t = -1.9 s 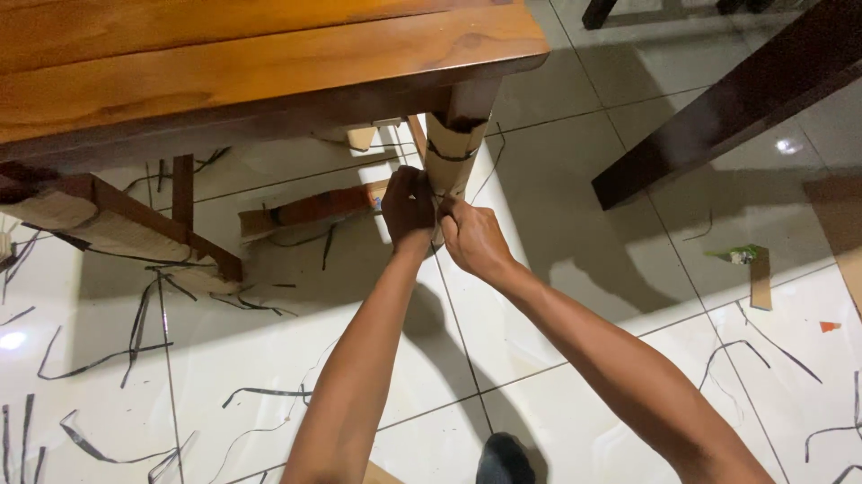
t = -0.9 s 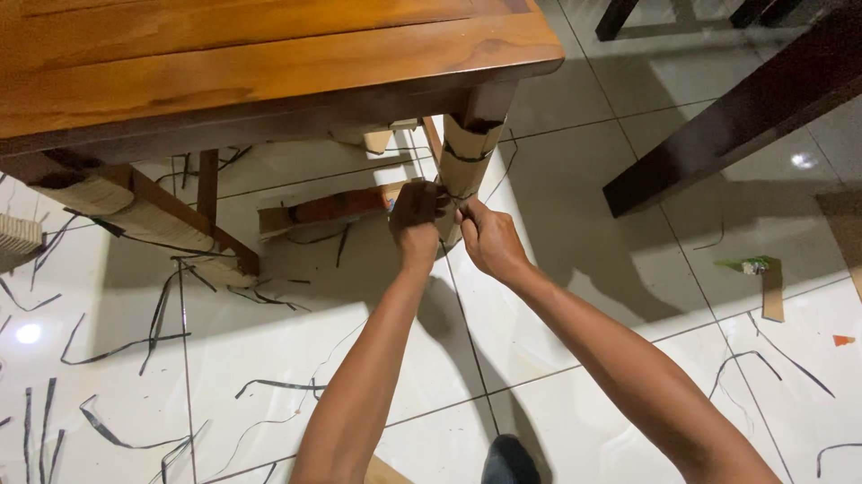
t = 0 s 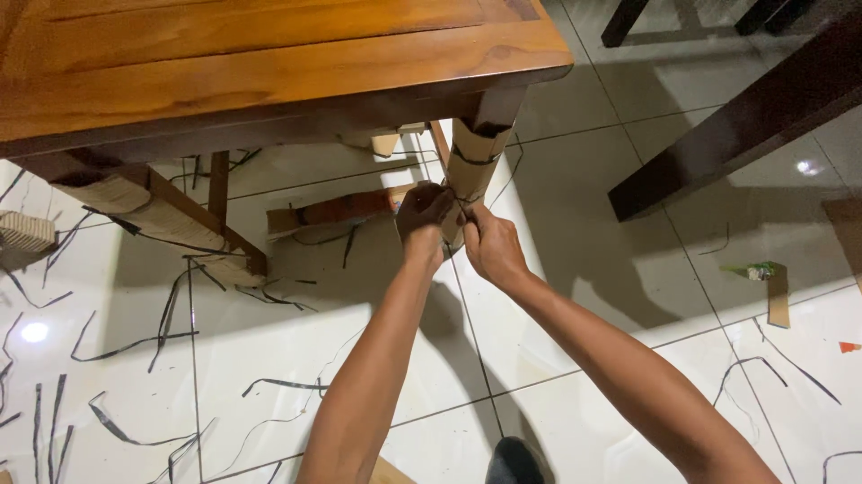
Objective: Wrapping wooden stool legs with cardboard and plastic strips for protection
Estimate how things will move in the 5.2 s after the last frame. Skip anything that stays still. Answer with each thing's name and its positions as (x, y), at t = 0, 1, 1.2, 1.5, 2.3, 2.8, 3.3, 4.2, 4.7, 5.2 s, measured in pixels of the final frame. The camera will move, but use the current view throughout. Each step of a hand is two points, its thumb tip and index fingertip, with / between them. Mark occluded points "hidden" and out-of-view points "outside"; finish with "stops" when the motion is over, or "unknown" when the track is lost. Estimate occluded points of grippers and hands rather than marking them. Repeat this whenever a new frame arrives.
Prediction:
left hand: (452, 190)/(436, 185) (446, 192)/(438, 188) (450, 196)/(434, 183) (447, 202)/(428, 190) (442, 202)/(429, 183) (443, 203)/(424, 182) (448, 204)/(427, 190) (441, 203)/(431, 195) (448, 209)/(447, 210) (448, 205)/(447, 205)
right hand: (469, 225)/(465, 225) (462, 212)/(466, 216) (460, 207)/(464, 219) (459, 215)/(462, 228) (458, 216)/(461, 227) (460, 210)/(467, 222) (455, 211)/(464, 222) (464, 221)/(469, 227) stops

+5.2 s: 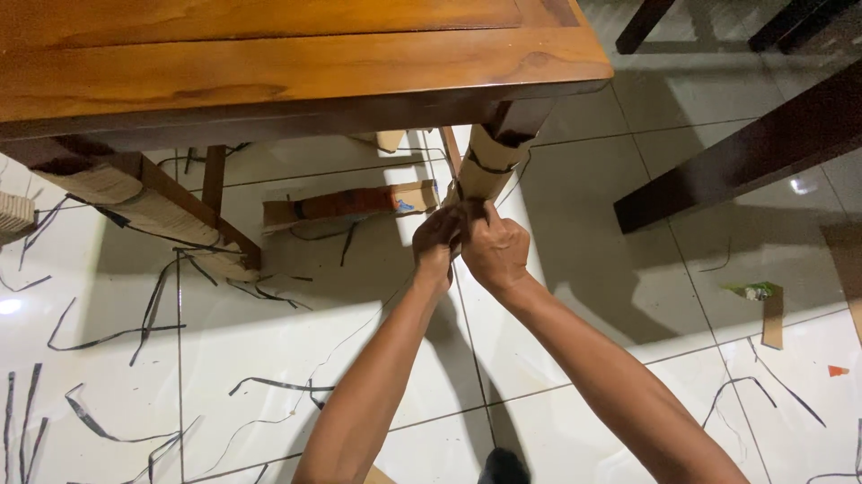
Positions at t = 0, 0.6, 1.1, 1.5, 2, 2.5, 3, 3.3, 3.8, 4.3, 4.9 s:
right hand: (476, 231)/(479, 233) (467, 225)/(478, 230) (472, 225)/(474, 214) (473, 222)/(475, 216) (468, 218)/(476, 225) (470, 221)/(477, 220) (477, 225)/(477, 236) stops

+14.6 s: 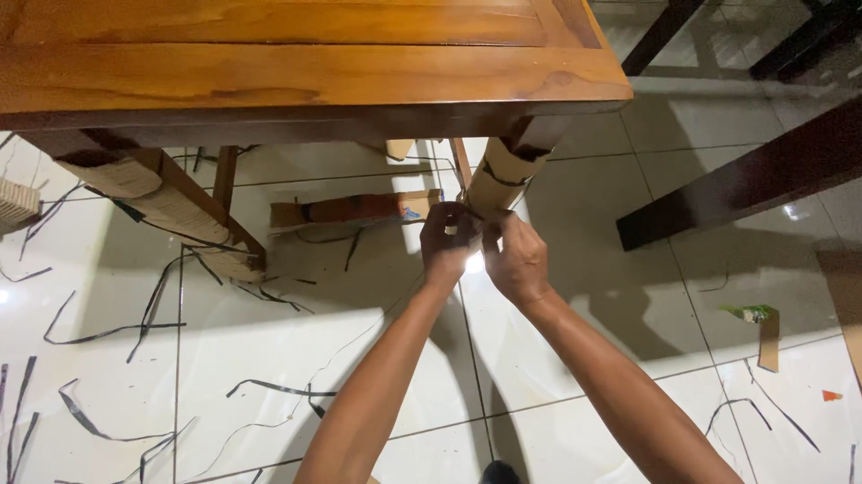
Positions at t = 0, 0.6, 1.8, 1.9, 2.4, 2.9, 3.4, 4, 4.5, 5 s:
left hand: (464, 212)/(464, 208) (465, 208)/(463, 208) (464, 242)/(453, 207) (473, 245)/(452, 206) (495, 235)/(470, 188) (473, 237)/(470, 205) (474, 233)/(473, 199) (482, 240)/(471, 189) (478, 228)/(462, 204) (456, 266)/(466, 210)
right hand: (489, 226)/(494, 232) (484, 227)/(493, 228) (500, 249)/(502, 247) (499, 248)/(501, 242) (488, 239)/(500, 214) (462, 235)/(487, 207) (456, 240)/(474, 210) (447, 237)/(470, 208) (453, 234)/(483, 203) (449, 237)/(482, 208)

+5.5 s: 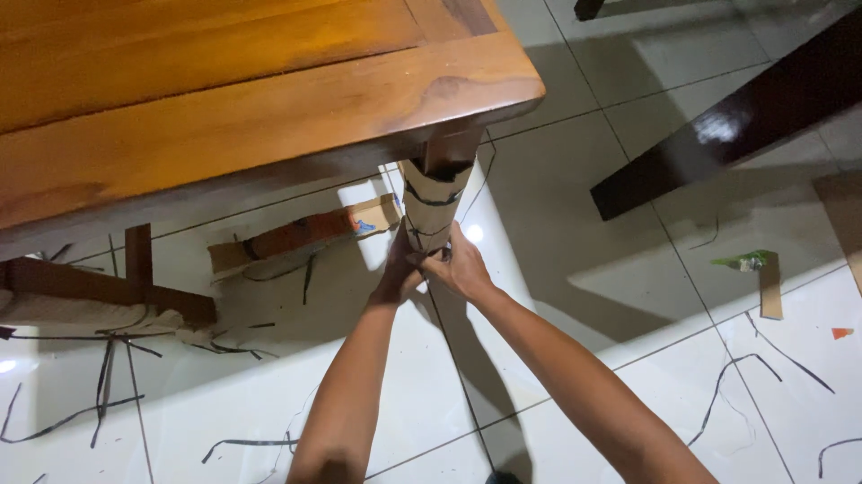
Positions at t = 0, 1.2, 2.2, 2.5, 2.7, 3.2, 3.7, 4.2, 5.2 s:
left hand: (461, 251)/(424, 210) (414, 269)/(394, 235) outside outside outside outside outside outside outside
right hand: (417, 262)/(436, 234) (486, 329)/(481, 313) (270, 460)/(267, 447) outside outside outside outside outside outside

